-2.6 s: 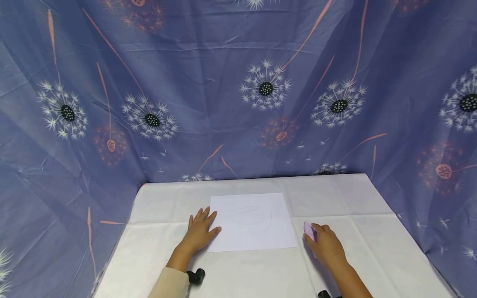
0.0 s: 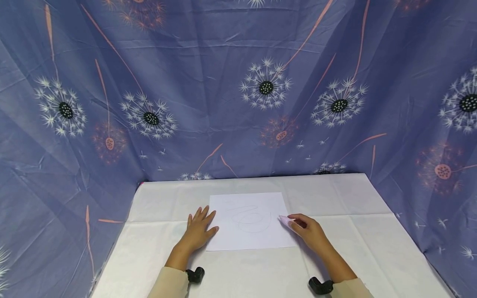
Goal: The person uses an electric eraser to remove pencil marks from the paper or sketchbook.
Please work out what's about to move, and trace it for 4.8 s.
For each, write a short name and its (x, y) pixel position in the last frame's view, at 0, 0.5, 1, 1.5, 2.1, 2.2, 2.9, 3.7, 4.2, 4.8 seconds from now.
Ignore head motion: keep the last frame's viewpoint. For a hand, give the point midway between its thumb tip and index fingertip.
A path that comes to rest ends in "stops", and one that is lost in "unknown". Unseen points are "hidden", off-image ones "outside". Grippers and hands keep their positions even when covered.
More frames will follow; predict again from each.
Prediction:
light purple electric eraser: (291, 224) (289, 221) (285, 218) (284, 217) stops
right hand: (293, 221) (290, 218) (286, 216) stops

